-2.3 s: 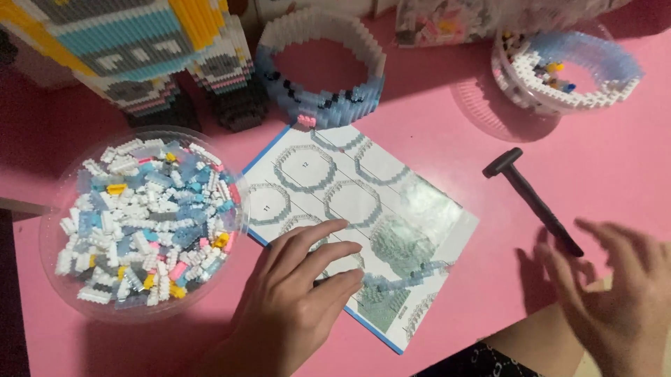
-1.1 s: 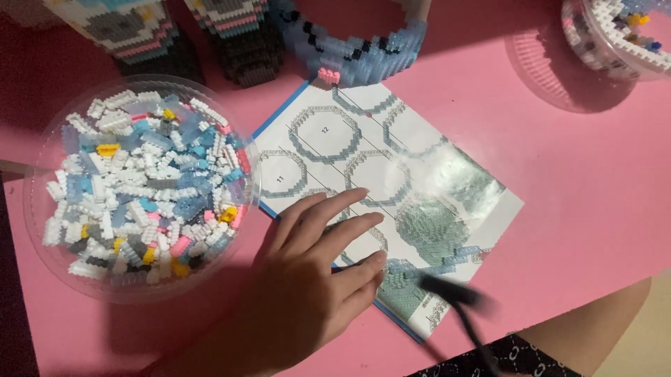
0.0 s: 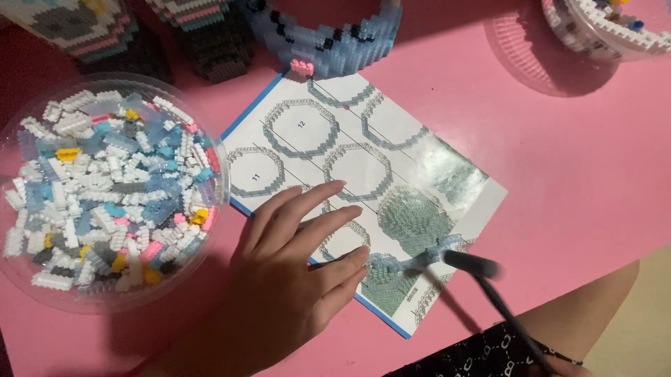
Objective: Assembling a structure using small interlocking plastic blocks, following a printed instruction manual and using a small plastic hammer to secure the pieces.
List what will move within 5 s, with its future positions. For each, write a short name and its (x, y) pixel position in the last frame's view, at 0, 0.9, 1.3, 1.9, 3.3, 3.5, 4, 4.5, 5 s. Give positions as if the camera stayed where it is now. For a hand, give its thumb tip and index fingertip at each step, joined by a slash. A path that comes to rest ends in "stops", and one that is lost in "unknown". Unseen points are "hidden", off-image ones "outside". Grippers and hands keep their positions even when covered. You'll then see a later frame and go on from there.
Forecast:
small black plastic hammer: (500, 306) (560, 179) stops
strip of joined translucent blue blocks: (409, 262) (424, 258) (425, 260) (425, 276) (424, 266) stops
left hand: (361, 274)/(362, 258) (382, 279)/(386, 267) (390, 291)/(399, 278) (391, 282)/(393, 273) (414, 315)/(407, 257) (412, 321)/(402, 260) (413, 319)/(410, 264) (414, 315)/(410, 253) (417, 316)/(402, 249)
right hand: (576, 333)/(567, 338) (488, 282)/(525, 223) (451, 272)/(452, 251) (450, 291)/(462, 277) (448, 315)/(446, 252) (443, 317)/(443, 253) (456, 277)/(456, 258) (458, 286)/(459, 253) (467, 287)/(466, 255)

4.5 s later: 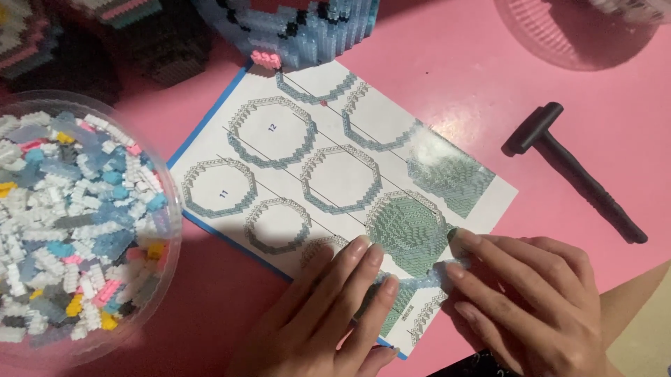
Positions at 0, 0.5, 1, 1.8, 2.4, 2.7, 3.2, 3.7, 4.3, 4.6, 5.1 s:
strip of joined translucent blue blocks: (414, 283) (417, 286) (418, 285) (412, 308) (362, 303) (343, 319) (231, 304) (320, 287) (262, 298) (310, 285) (315, 300)
left hand: (400, 347)/(393, 278) (404, 348)/(386, 271) (401, 344)/(385, 268) outside/(348, 284) (375, 374)/(387, 342) (352, 352)/(379, 330) (346, 310)/(358, 300) (318, 312)/(347, 299) (311, 299)/(325, 310) (327, 344)/(340, 332) (311, 336)/(330, 332)
right hand: (453, 309)/(453, 272) (464, 309)/(463, 272) (465, 307)/(466, 273) (491, 302)/(494, 286) (434, 327)/(448, 311) (416, 351)/(434, 344) outside/(194, 362) (394, 339)/(375, 312) (256, 366)/(238, 347) (196, 278)/(222, 240) (337, 256)/(339, 272)

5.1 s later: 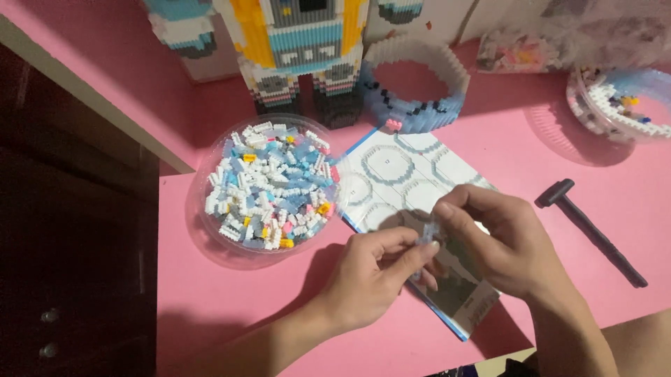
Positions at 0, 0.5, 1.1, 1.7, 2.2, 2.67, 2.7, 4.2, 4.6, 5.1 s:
strip of joined translucent blue blocks: (428, 239) (408, 218) (424, 223) (422, 228) hidden hidden hidden hidden (428, 257) (468, 255)
left hand: (430, 250)/(435, 259) (403, 236)/(407, 218) (420, 237)/(423, 207) (412, 236)/(421, 227) (428, 257)/(438, 241) (414, 271)/(433, 237) (417, 269)/(431, 237) (426, 269)/(438, 240) (454, 270)/(441, 259) (469, 271)/(458, 248)
right hand: (443, 214)/(440, 228) (452, 235)/(445, 233) (439, 214)/(440, 217) (438, 216)/(438, 228) (321, 191)/(319, 168) (306, 168)/(302, 156) (301, 160)/(295, 148) (341, 155)/(335, 139) (533, 265)/(537, 253) (510, 275)/(519, 259)

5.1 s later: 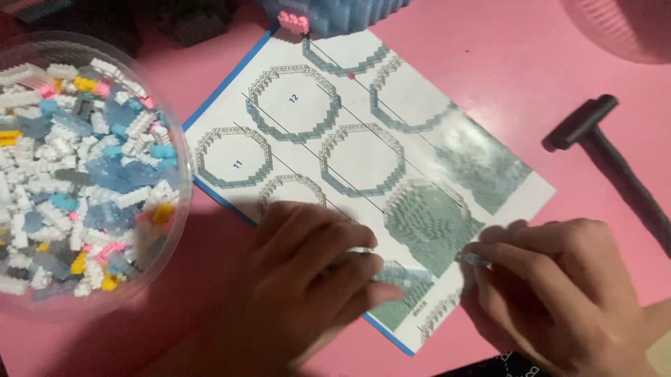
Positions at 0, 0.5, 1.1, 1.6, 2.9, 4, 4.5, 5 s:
strip of joined translucent blue blocks: (393, 274) (401, 264) (398, 269) (400, 264) (397, 268) (397, 266) (429, 270) (417, 284)
small translucent blue block: (472, 259) (476, 269) (442, 274) (455, 261) (435, 264) hidden hidden hidden
small translucent blue block: hidden (539, 206) (539, 206) (539, 206) (539, 206) (539, 206) (540, 218) (513, 234)
left hand: (395, 295)/(375, 269) (382, 267)/(377, 265) (396, 308)/(405, 257) (386, 292)/(413, 260) (394, 297)/(412, 261) (386, 279)/(430, 246) (405, 288)/(422, 267) (392, 271)/(406, 275)
right hand: (469, 269)/(485, 251) (480, 275)/(494, 265) (451, 287)/(461, 276) (469, 279)/(467, 264) (460, 276)/(453, 263) (447, 279)/(441, 260) (549, 227)/(558, 209) (563, 277)/(583, 266)

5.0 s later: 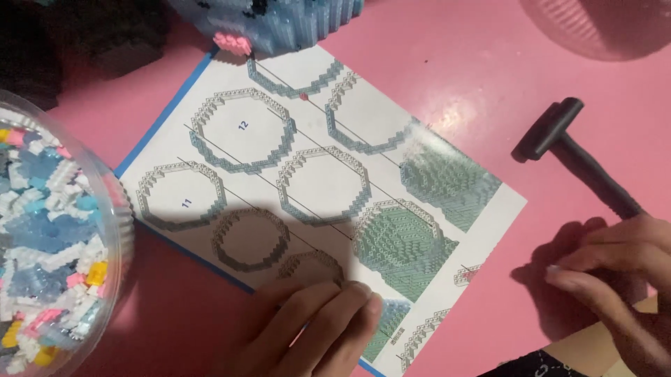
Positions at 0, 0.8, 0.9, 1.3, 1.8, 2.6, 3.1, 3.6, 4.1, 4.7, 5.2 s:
small black plastic hammer: (594, 178) (594, 178) (594, 178) (594, 178) (594, 178) (594, 178) (594, 178) (594, 178) (594, 178) outside outside
strip of joined translucent blue blocks: (388, 312) (395, 310) (398, 310) (391, 309) (390, 310) (376, 303) (383, 303) (379, 316) (375, 331) (380, 340) (344, 345)
small translucent blue block: (487, 247) (442, 281) (441, 282) (430, 274) (411, 293) hidden hidden hidden hidden hidden hidden
left hand: (363, 299)/(374, 304) (377, 309)/(383, 290) (379, 321)/(390, 289) (378, 325)/(386, 273) (378, 325)/(387, 272) (375, 325)/(403, 298) (381, 332)/(400, 293) (379, 340)/(390, 306) (347, 361)/(364, 339) (357, 364)/(355, 328) (349, 361)/(359, 338)
right hand: (549, 282)/(568, 269) (429, 317)/(445, 273) (446, 319)/(458, 261) (433, 309)/(435, 281) (418, 319)/(415, 297) (409, 309)/(419, 289) (418, 324)/(416, 300) (413, 329)/(406, 309) (581, 219)/(630, 200) outside/(565, 376) (534, 363)/(540, 371)

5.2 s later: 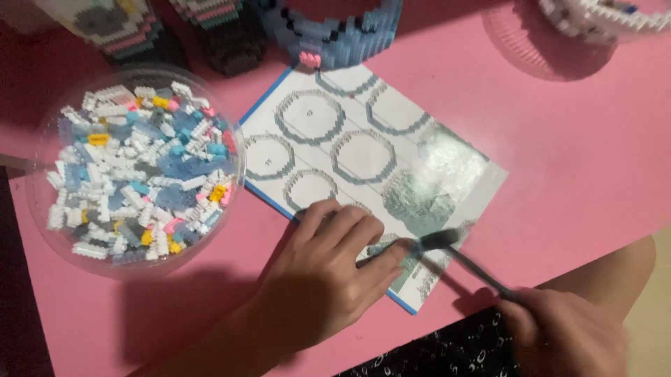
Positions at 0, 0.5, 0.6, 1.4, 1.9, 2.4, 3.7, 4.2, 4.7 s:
small black plastic hammer: (480, 272) (470, 139) (470, 139) (470, 139) (470, 139) (470, 139) hidden hidden hidden
strip of joined translucent blue blocks: (390, 248) (409, 270) (403, 269) (410, 271) (416, 270) (380, 280) (392, 246) (390, 258) hidden
left hand: (393, 260)/(402, 242) (377, 261)/(369, 285) (377, 264)/(373, 284) (393, 272)/(392, 258) (373, 269)/(372, 269) (380, 278)/(384, 261) (360, 290)/(363, 281) (366, 306)/(394, 275) (364, 337)/(370, 319)

